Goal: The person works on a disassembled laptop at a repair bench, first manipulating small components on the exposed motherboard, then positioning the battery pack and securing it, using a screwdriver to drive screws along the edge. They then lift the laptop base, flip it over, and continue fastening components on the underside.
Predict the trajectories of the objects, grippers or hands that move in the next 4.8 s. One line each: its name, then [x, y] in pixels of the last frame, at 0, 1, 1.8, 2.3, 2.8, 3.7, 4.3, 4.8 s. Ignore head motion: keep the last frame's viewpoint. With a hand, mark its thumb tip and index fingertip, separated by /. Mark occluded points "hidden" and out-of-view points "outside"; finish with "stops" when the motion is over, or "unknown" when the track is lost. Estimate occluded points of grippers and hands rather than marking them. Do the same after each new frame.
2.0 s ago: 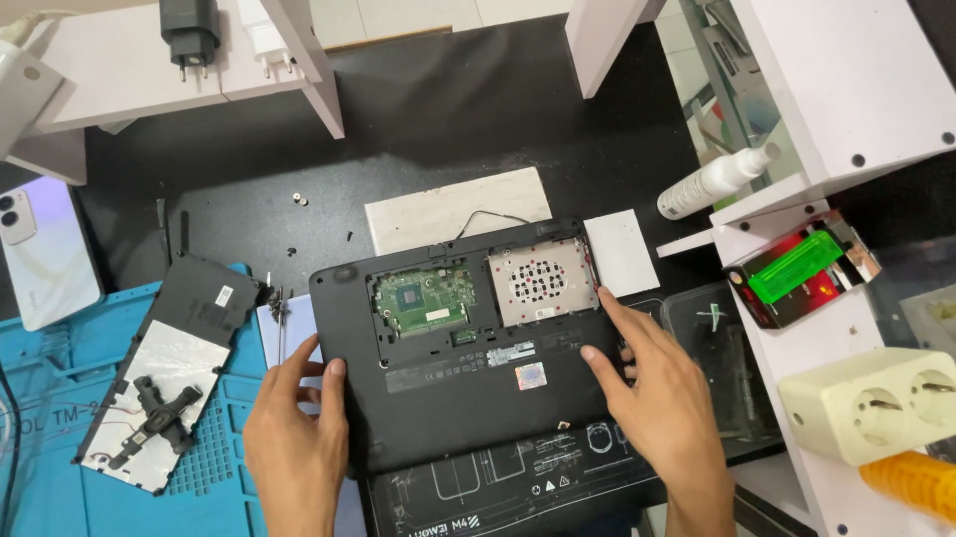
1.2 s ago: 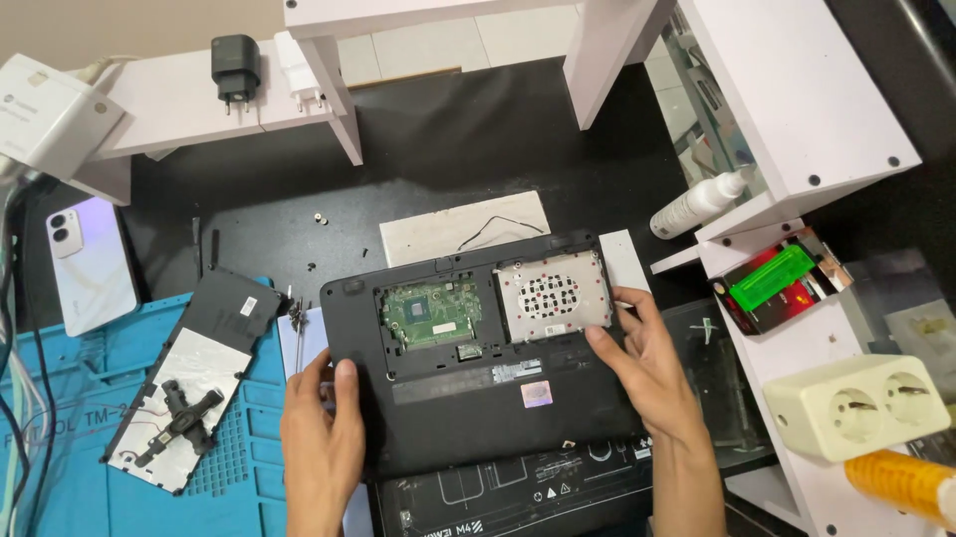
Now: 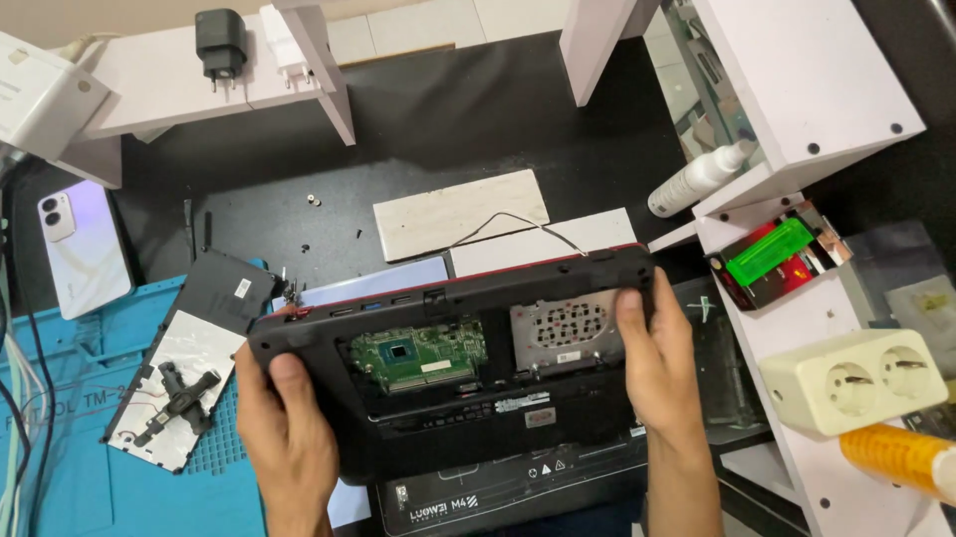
black laptop bottom cover: [466, 373] [476, 350] [430, 373] [434, 377] [445, 411] [462, 392] stops
red laptop chassis with green motherboard: [466, 351] [465, 316] stops
thin black and white antenna wire: [508, 215] [496, 210] [480, 215] [480, 215] [496, 225] [528, 201] stops
left hand: [279, 353]/[291, 334] [399, 307]/[316, 283] [227, 342]/[233, 323] [232, 346]/[236, 330] [297, 340]/[301, 321] [503, 237]/[510, 225] [489, 251]/[525, 235] [490, 242]/[518, 235]
right hand: [627, 293]/[614, 279] [581, 253]/[590, 244] [545, 253]/[536, 232] [549, 259]/[531, 227] [539, 229]/[531, 233] [547, 231]/[537, 221] [545, 231]/[536, 220] [547, 230]/[531, 213]

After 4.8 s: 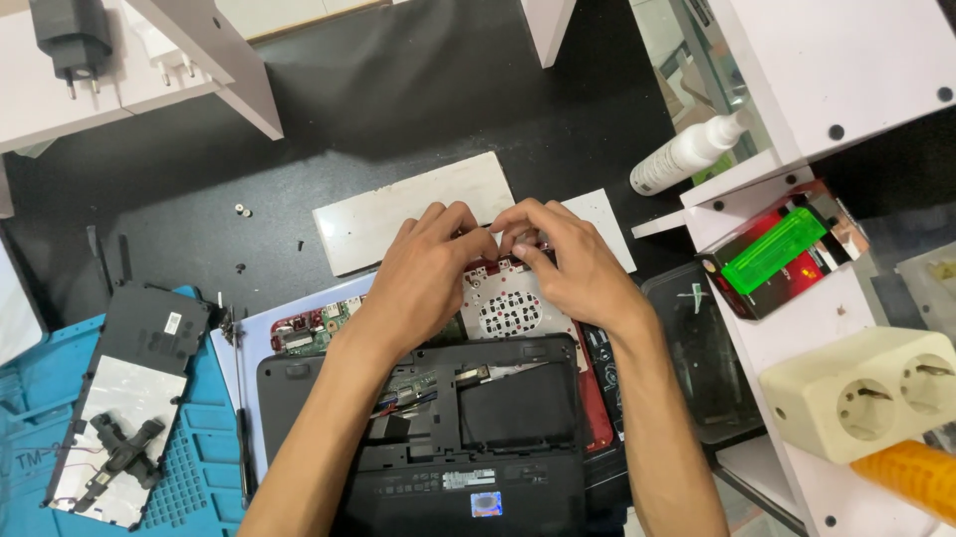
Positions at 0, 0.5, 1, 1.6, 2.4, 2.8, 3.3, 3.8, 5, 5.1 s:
thin black and white antenna wire: [491, 228] [485, 229] [483, 261] [486, 261] [475, 265] [480, 250] [481, 260] [497, 258] [498, 288] [488, 289]
left hand: [455, 267]/[486, 257] [449, 273]/[484, 259] [433, 280]/[468, 267] [449, 284]/[460, 274] [453, 260]/[451, 261] [456, 261]/[460, 251] [452, 259]/[446, 258] [477, 278]/[471, 271] [433, 325]/[475, 304] [427, 328]/[474, 307]
right hand: [520, 247]/[500, 228] [522, 248]/[496, 225] [529, 261]/[497, 257] [519, 264]/[493, 256] [516, 266]/[489, 264] [525, 266]/[493, 262] [538, 253]/[503, 239] [538, 249]/[510, 243] [519, 272]/[501, 266] [501, 287]/[493, 276]

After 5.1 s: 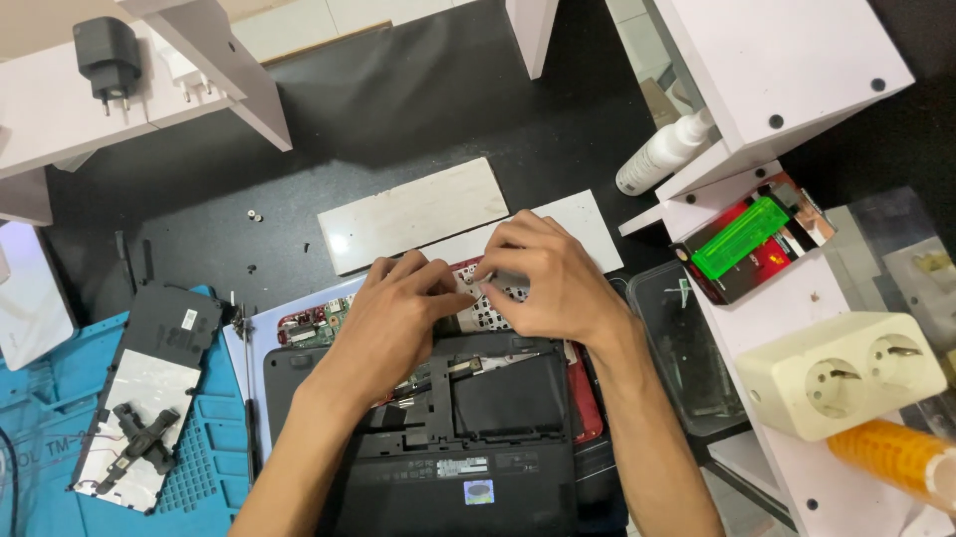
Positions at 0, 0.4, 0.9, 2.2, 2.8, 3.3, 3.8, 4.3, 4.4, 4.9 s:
thin black and white antenna wire: [478, 285] [435, 280] [447, 281] [489, 261] [490, 256] [486, 251] [485, 267] [477, 266] [480, 268] [478, 259]
left hand: [424, 326]/[469, 304] [392, 289]/[400, 281] [431, 306]/[429, 288] [474, 285]/[469, 280] [446, 277]/[471, 258] [455, 255]/[481, 244] [454, 298]/[474, 285] [439, 286]/[451, 268] [457, 288]/[460, 275] [456, 257]/[456, 250]
right hand: [494, 285]/[486, 274] [471, 294]/[481, 289] [465, 289]/[478, 282] [511, 265]/[509, 256] [525, 254]/[507, 247] [523, 250]/[508, 241] [524, 262]/[505, 258] [503, 271]/[503, 263] stops

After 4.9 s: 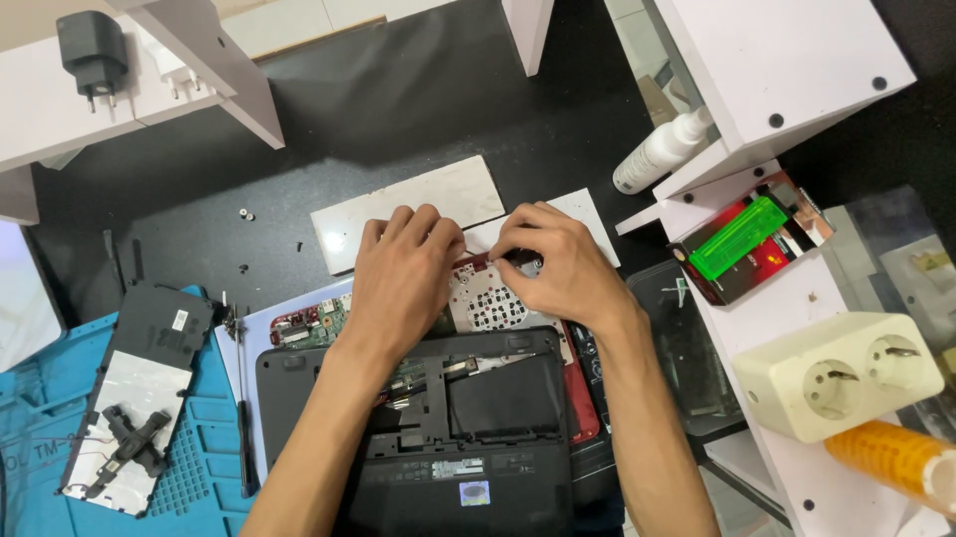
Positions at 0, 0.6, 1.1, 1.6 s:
thin black and white antenna wire: [474, 257] [469, 259] [457, 264] [441, 269]
left hand: [451, 255]/[451, 247] [422, 274]/[447, 263] [418, 283]/[440, 270] [420, 268]/[428, 268]
right hand: [503, 263]/[497, 253] [499, 264]/[486, 255] [492, 271]/[474, 260] [490, 272]/[461, 266]

